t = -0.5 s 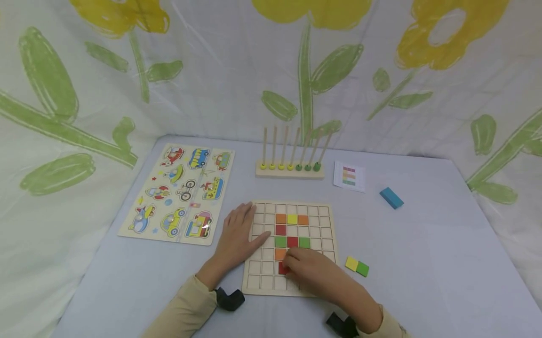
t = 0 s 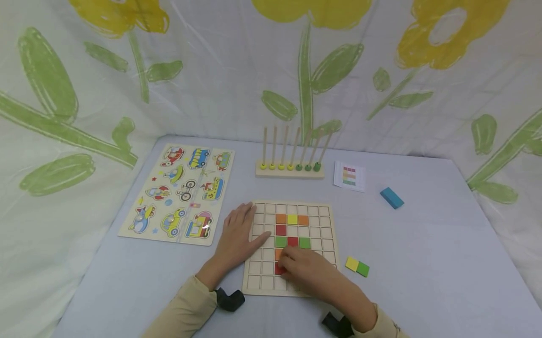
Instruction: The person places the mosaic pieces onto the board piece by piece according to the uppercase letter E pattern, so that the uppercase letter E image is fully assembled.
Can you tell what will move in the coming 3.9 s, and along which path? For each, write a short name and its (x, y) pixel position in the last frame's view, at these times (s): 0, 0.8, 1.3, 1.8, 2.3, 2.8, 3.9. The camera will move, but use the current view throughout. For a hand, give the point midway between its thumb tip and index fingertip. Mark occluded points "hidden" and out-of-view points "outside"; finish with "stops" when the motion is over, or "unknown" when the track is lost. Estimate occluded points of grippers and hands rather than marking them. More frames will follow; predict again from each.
green square tile: (363, 269) (363, 269) (363, 269) (364, 265) (345, 257) (301, 264) (293, 268)
right hand: (277, 273) (325, 260) (358, 273) (361, 270) (343, 263) (299, 268) (290, 274)

